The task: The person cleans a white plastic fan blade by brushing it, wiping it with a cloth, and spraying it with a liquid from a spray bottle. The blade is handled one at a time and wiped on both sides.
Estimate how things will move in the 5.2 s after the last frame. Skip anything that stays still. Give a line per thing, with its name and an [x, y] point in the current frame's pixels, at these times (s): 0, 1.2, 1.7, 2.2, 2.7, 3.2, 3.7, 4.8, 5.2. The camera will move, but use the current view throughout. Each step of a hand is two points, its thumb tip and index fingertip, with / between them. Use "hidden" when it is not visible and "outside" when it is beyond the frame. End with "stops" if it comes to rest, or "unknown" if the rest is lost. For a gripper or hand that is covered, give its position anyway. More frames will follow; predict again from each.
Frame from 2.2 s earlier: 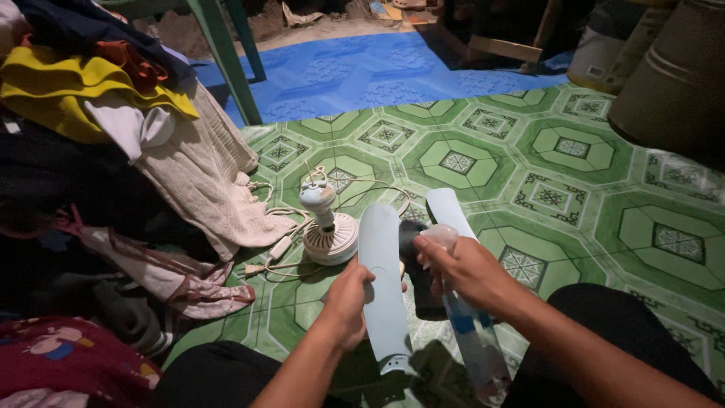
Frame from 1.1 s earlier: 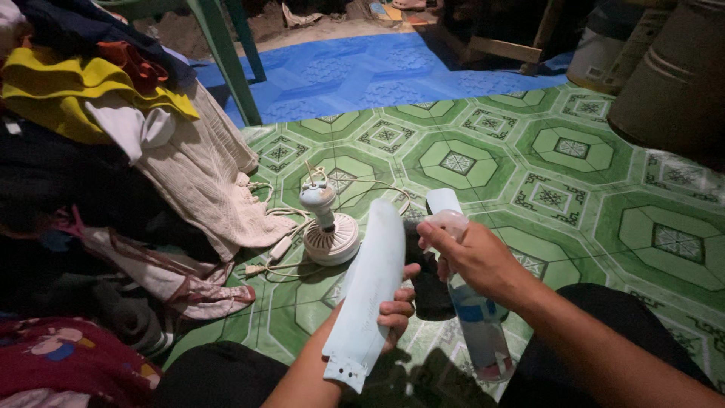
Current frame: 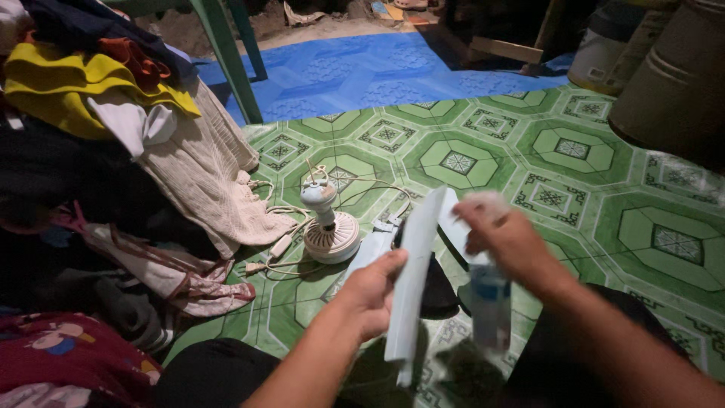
white plastic fan blade: [412, 281] [389, 298] [373, 312] [375, 310] [376, 309] [378, 304] [359, 301] [361, 305] [369, 309]
clear spray bottle with blue label: [488, 278] [516, 238] [525, 241] [497, 248] [498, 254] stops
black cloth: [436, 283] [436, 283] [436, 283] [436, 283] [436, 283] [436, 283] [393, 287] [443, 322] [404, 363]
left hand: [403, 253]/[414, 256] [386, 274]/[388, 269] [371, 292]/[376, 284] [372, 292]/[376, 283] [374, 295]/[376, 280] [356, 285]/[383, 273] [328, 270]/[371, 266] [325, 261]/[375, 272] [344, 267]/[380, 271]
right hand: [463, 211]/[461, 219] [496, 208]/[514, 184] [519, 220]/[528, 188] [490, 230]/[495, 195] [494, 260]/[510, 221] [432, 291]/[439, 269] [414, 251]/[425, 255] [437, 254]/[429, 265] [398, 294]/[391, 297]

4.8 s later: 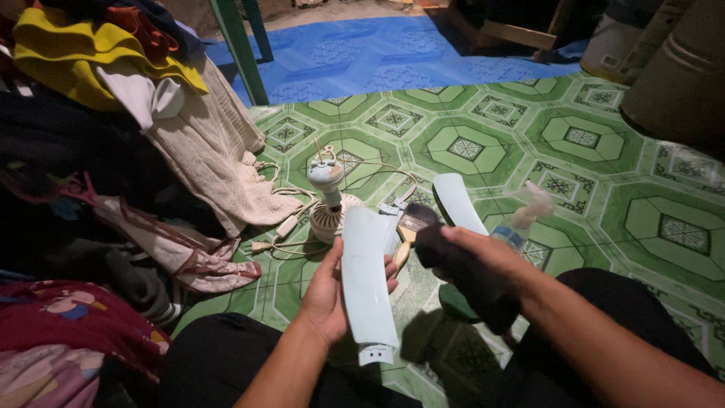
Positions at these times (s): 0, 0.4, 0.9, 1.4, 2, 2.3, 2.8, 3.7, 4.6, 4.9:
white plastic fan blade: [367, 281] [375, 285] [374, 290] [380, 307] [385, 312] [389, 310] [380, 315] [385, 300] [371, 289] [362, 276]
black cloth: [464, 272] [429, 303] [444, 300] [411, 281] [419, 242] [423, 236] [380, 276] [423, 241] [379, 278] [361, 306]
left hand: [333, 236]/[382, 250] [351, 243]/[387, 248] [348, 249]/[392, 258] [365, 254]/[408, 267] [370, 260]/[413, 280] [372, 260]/[415, 282] [365, 258]/[403, 270] [360, 248]/[407, 275] [348, 241]/[389, 253] [327, 237]/[378, 246]
right hand: [445, 233]/[436, 245] [404, 270]/[397, 274] [415, 268]/[412, 257] [403, 275]/[396, 263] [410, 262]/[403, 245] [415, 254]/[407, 235] [394, 283]/[376, 263] [430, 253]/[420, 239] [405, 295]/[382, 280] [387, 323]/[366, 312]

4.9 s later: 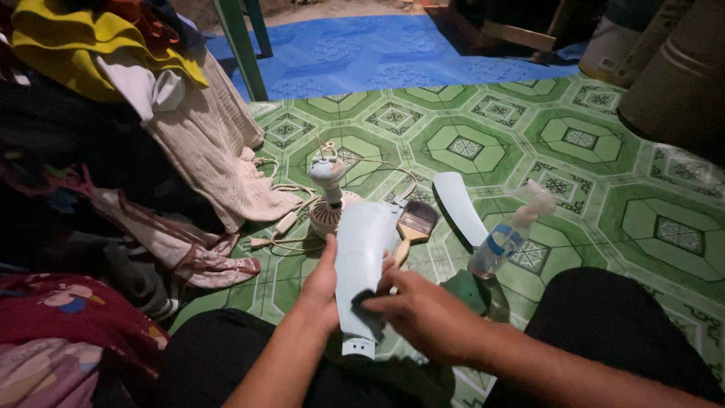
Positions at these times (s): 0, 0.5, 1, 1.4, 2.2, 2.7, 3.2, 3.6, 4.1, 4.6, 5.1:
white plastic fan blade: [361, 274] [360, 276] [370, 285] [368, 285] [389, 221] [360, 221] [370, 218] [391, 207] [354, 264] [380, 300] [378, 299]
black cloth: [367, 303] [367, 307] [365, 332] [372, 305] [417, 213] [434, 283] [418, 274] [455, 243] [424, 310] [403, 219] [435, 263]
left hand: [327, 235]/[378, 244] [328, 237]/[382, 247] [341, 247]/[388, 254] [339, 245]/[387, 253] [365, 177]/[409, 192] [324, 192]/[371, 197] [335, 197]/[374, 198] [318, 218]/[326, 235] [320, 204]/[368, 225] [371, 220]/[409, 248] [370, 227]/[402, 255]
right hand: [387, 321]/[366, 310] [394, 327]/[368, 314] [388, 343]/[362, 336] [396, 328]/[368, 319] [414, 208]/[401, 188] [410, 280]/[392, 254] [411, 277]/[403, 253] [437, 212]/[437, 201] [405, 264]/[394, 246] [410, 245]/[400, 218] [422, 239]/[408, 212]

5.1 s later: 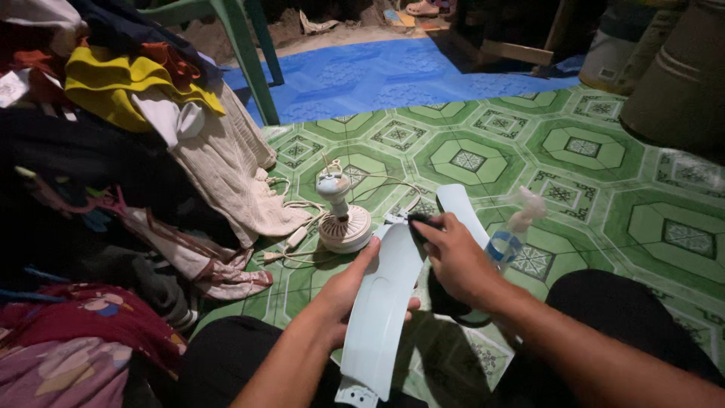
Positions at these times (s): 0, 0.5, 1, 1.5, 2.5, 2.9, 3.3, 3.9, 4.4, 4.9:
white plastic fan blade: [383, 308] [378, 301] [410, 247] [380, 276] [368, 284] [402, 284] [390, 287] [374, 266] [369, 268] [366, 269]
clear spray bottle with blue label: [509, 238] [509, 238] [509, 238] [509, 238] [509, 238] [509, 238] [509, 238] [529, 247] [535, 246] [520, 170]
black cloth: [437, 272] [425, 254] [443, 280] [438, 260] [428, 269] [445, 289] [437, 292] [427, 262] [422, 262] [420, 261]
left hand: [373, 238]/[406, 265] [361, 237]/[401, 259] [417, 289]/[389, 241] [378, 254]/[399, 263] [353, 258]/[387, 275] [392, 257]/[422, 271] [380, 260]/[405, 274] [357, 244]/[392, 251] [351, 248]/[386, 248] [349, 248]/[386, 249]
right hand: [424, 249]/[410, 224] [421, 250]/[421, 225] [443, 235]/[439, 242] [451, 229]/[443, 222] [443, 239]/[431, 227] [455, 266]/[445, 271] [501, 277]/[503, 284] [511, 251]/[529, 234] [508, 247]/[521, 245] [548, 191]/[509, 189]

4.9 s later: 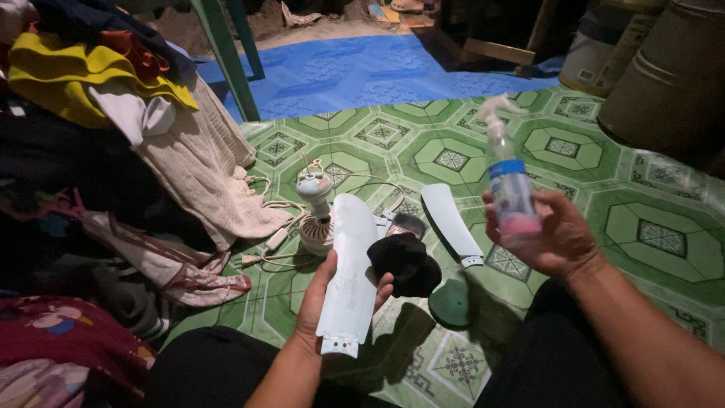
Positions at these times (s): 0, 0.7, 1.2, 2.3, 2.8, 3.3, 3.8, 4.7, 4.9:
white plastic fan blade: [350, 273] [346, 270] [346, 269] [347, 268] [348, 271] [346, 271] [369, 272] [398, 310] [383, 296]
clear spray bottle with blue label: [509, 176] hidden [477, 250] [472, 221] [480, 225] [481, 227] [482, 233] stops
black cloth: [404, 264] [400, 260] [396, 259] [400, 256] [400, 260] [398, 259] [407, 270] [432, 243] [392, 282]
left hand: [332, 252]/[371, 252] [327, 248]/[367, 254] [326, 249]/[367, 252] [329, 249]/[366, 249] [330, 250]/[366, 249] [327, 250]/[363, 250] [350, 247]/[390, 244] [384, 276]/[423, 292] [369, 264]/[406, 277]
right hand: [532, 193]/[494, 190] [500, 262]/[433, 254] [502, 260]/[431, 235] [464, 243]/[464, 220] [469, 248]/[477, 222] [478, 253]/[489, 223] [411, 289]/[408, 259] [428, 229]/[425, 218] [394, 282]/[389, 272]

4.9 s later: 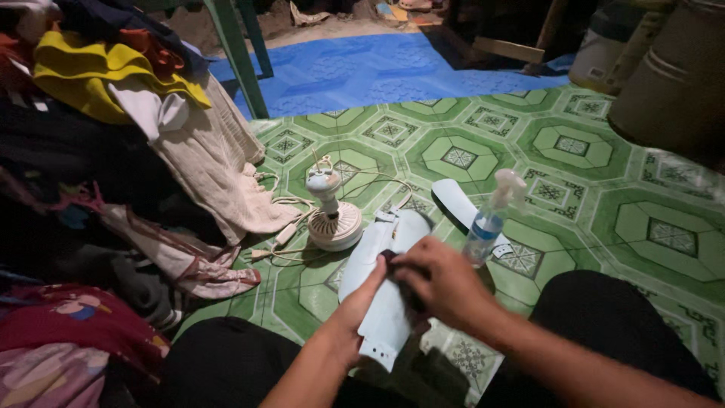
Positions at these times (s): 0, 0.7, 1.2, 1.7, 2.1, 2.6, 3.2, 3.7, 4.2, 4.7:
white plastic fan blade: [393, 292] [394, 255] [393, 268] [399, 255] [396, 254] [381, 247] [373, 246] [389, 262] [396, 288] [410, 322]
black cloth: [402, 278] [390, 298] [411, 283] [402, 310] [405, 322] [405, 330] [418, 313] [425, 287] [447, 275] [442, 264]
left hand: [380, 260]/[416, 274] [369, 242]/[410, 260] [372, 246]/[408, 257] [370, 247]/[409, 261] [381, 240]/[413, 256] [365, 233]/[401, 243] [357, 228]/[398, 239] [374, 249]/[398, 257] [385, 271]/[397, 267] [419, 298]/[423, 280]
right hand: [404, 278]/[400, 268] [394, 298]/[383, 284] [404, 286]/[387, 273] [401, 293]/[382, 282] [400, 315]/[379, 306] [401, 322]/[379, 308] [410, 303]/[386, 283] [420, 284]/[402, 268] [434, 249]/[426, 233] [430, 248]/[420, 231]

